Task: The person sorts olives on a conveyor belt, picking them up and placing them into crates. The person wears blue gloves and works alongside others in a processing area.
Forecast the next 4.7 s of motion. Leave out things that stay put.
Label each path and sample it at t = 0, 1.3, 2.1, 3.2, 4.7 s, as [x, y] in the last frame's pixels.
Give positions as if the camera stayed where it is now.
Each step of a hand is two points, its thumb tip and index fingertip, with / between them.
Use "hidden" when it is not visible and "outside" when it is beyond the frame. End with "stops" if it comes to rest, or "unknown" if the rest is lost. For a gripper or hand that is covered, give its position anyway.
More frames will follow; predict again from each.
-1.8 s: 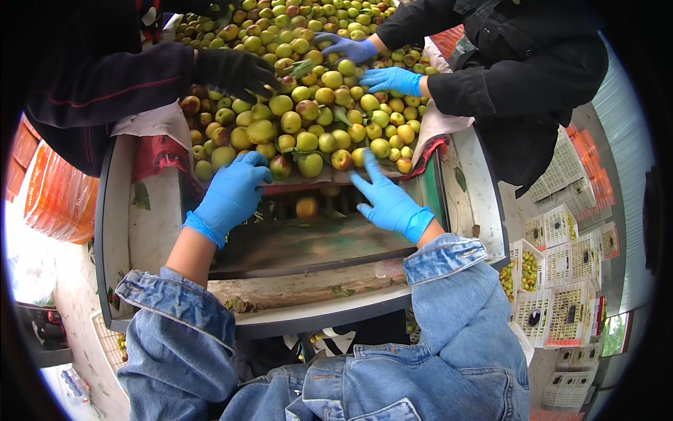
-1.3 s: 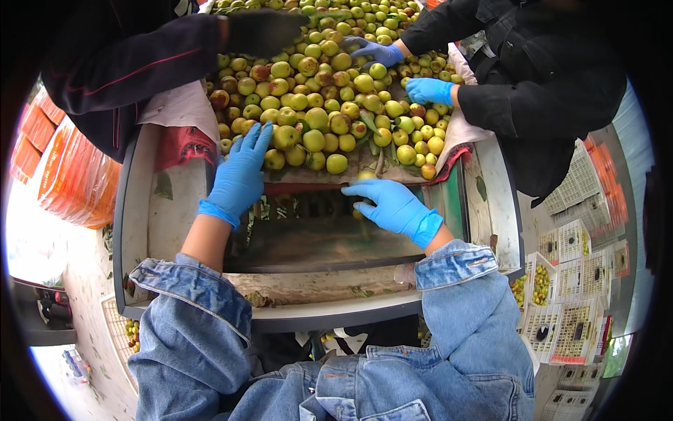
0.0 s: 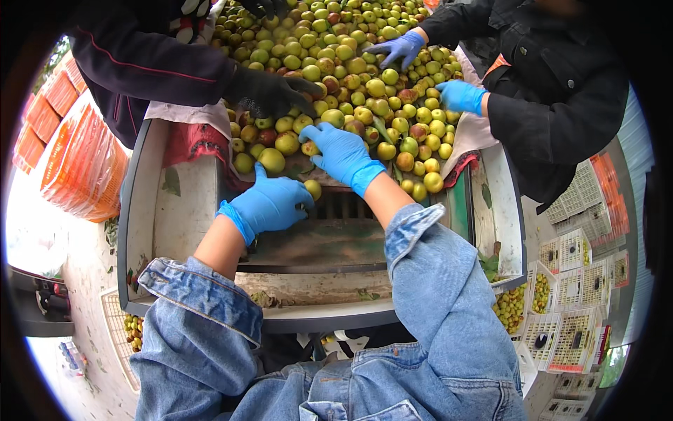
yellow fruit with red blemish: [310, 147] [446, 204] hidden hidden hidden
left hand: [299, 217]/[307, 209] [293, 182]/[305, 147] [314, 198]/[328, 172] [290, 208]/[302, 172] [310, 212]/[327, 178]
right hand: [313, 157]/[302, 134] [476, 195]/[429, 197] [370, 204]/[388, 152] [335, 156]/[339, 135] [343, 219]/[337, 191]

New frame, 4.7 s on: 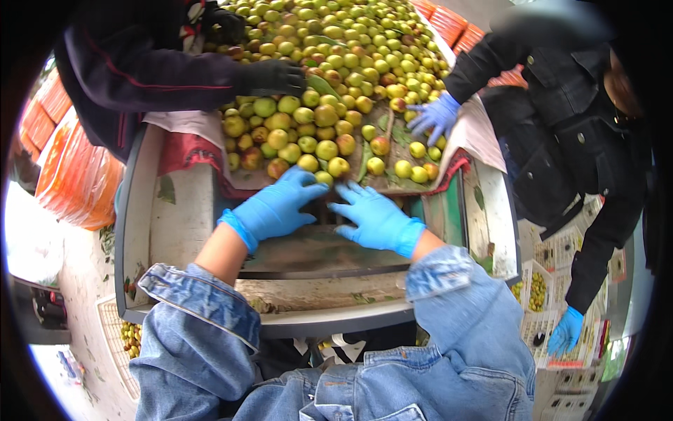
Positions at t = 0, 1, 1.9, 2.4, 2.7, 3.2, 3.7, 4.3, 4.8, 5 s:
left hand: [306, 219]/[323, 185] [284, 181]/[283, 131] [283, 203]/[289, 157] [314, 198]/[320, 188] [290, 195]/[286, 147] [282, 188]/[275, 137] [281, 199]/[282, 149] [299, 192]/[311, 175] [291, 192]/[308, 162] [295, 202]/[312, 158]
right hand: [339, 225]/[333, 198] [364, 207]/[346, 176] [348, 205]/[348, 157] [339, 213]/[328, 175] [402, 184]/[419, 146] [396, 183]/[413, 144] [356, 213]/[348, 162] [326, 212]/[319, 162] [391, 143]/[389, 126] [403, 149]/[402, 141]

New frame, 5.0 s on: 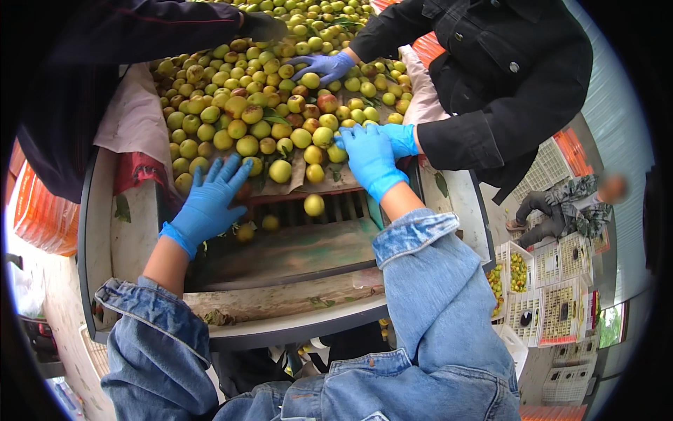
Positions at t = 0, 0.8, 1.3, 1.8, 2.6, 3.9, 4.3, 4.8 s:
left hand: [240, 210]/[252, 164] [253, 219]/[248, 216] [234, 215]/[230, 214] [240, 208]/[233, 156] [220, 190]/[213, 145] [226, 205]/[225, 159] [240, 223]/[253, 188] [241, 222]/[252, 188]
right hand: [348, 142]/[347, 134] [224, 165]/[215, 136] [233, 193]/[219, 170] [519, 277]/[520, 277] [245, 238]/[226, 209] [280, 235]/[255, 198] [291, 205]/[281, 167] [293, 142]/[300, 114]

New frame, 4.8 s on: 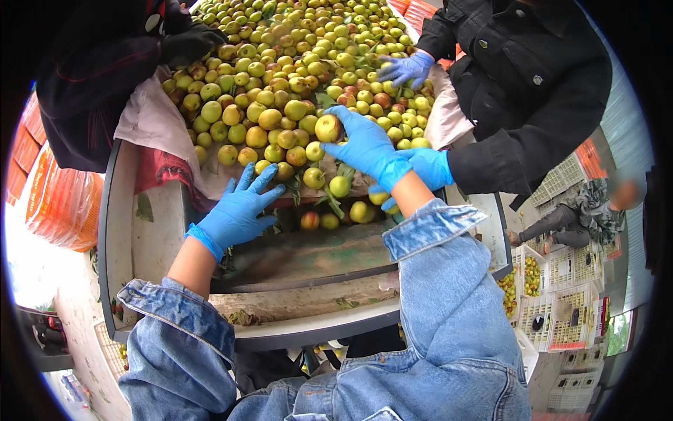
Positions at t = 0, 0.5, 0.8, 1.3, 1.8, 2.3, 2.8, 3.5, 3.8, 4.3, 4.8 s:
yellow-green fruit with brown spot: [328, 128] [503, 352] hidden hidden hidden hidden hidden hidden hidden hidden hidden
reddish-yellow fruit: hidden hidden hidden [315, 119] [277, 123] [409, 239] hidden hidden hidden hidden hidden
left hand: [269, 222]/[281, 189] [222, 192]/[245, 162] [219, 184]/[235, 152] [256, 205]/[256, 157] [262, 211]/[259, 196] [265, 204]/[272, 172] [268, 215]/[277, 173] [276, 213]/[276, 194] [253, 177]/[247, 139] [248, 173]/[245, 139] [275, 232]/[288, 196]
right hand: [324, 145]/[331, 117] [496, 346]/[495, 345] [482, 298]/[477, 282] [273, 213]/[262, 160] [274, 134]/[271, 111] [401, 222]/[394, 226] [515, 384]/[514, 382] [320, 237]/[308, 193] [262, 187]/[262, 143] [258, 181]/[249, 148] [314, 210]/[310, 169]

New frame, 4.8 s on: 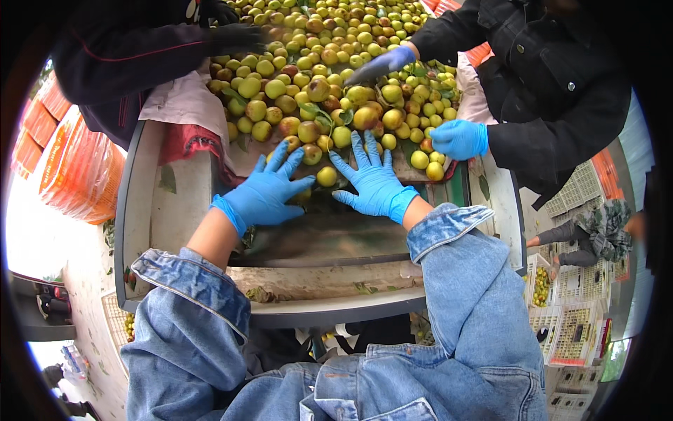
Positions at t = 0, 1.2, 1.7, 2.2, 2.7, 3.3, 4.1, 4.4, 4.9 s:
left hand: [295, 213]/[311, 178] [284, 206]/[305, 164] [279, 187]/[290, 143] [304, 185]/[305, 180] [300, 203]/[295, 201] [298, 205]/[293, 204] [288, 195]/[303, 152] [284, 193]/[293, 139] [285, 202]/[308, 157]
right hand: [336, 194]/[335, 153] [369, 195]/[376, 151] [359, 188]/[358, 149] [302, 158]/[295, 127] [253, 145]/[242, 119] [295, 144]/[281, 114] [342, 187]/[349, 140] [385, 171]/[403, 133] [369, 168]/[380, 132]

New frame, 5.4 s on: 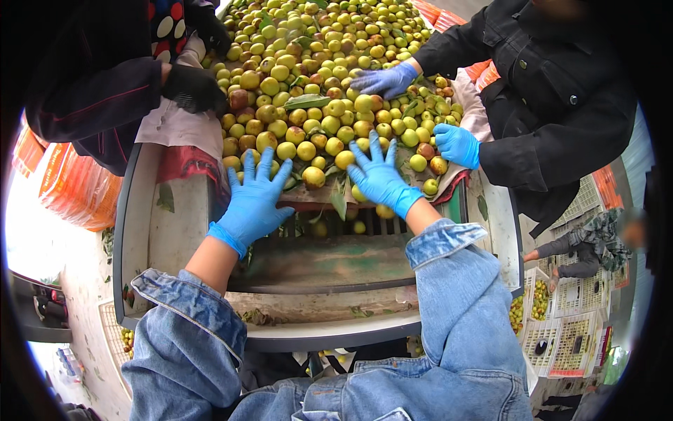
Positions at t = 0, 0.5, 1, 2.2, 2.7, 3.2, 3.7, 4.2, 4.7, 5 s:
long green leaf: [306, 102] [288, 102] [516, 264] hidden hidden hidden hidden hidden hidden hidden
left hand: [287, 209]/[287, 165] [287, 197]/[289, 175] [286, 216]/[284, 196] [304, 245]/[316, 232] [302, 217]/[303, 210] [280, 215]/[280, 163] [297, 217]/[314, 189] [284, 214]/[295, 172] [278, 214]/[276, 160] [278, 227]/[295, 179]
right hand: [347, 173]/[354, 142] [298, 120]/[291, 96] [510, 268]/[508, 266] [334, 200]/[334, 159] [307, 217]/[302, 175] [315, 227]/[309, 184] [363, 227]/[370, 176] [327, 171]/[341, 135] [301, 218]/[287, 180] [345, 207]/[343, 164]

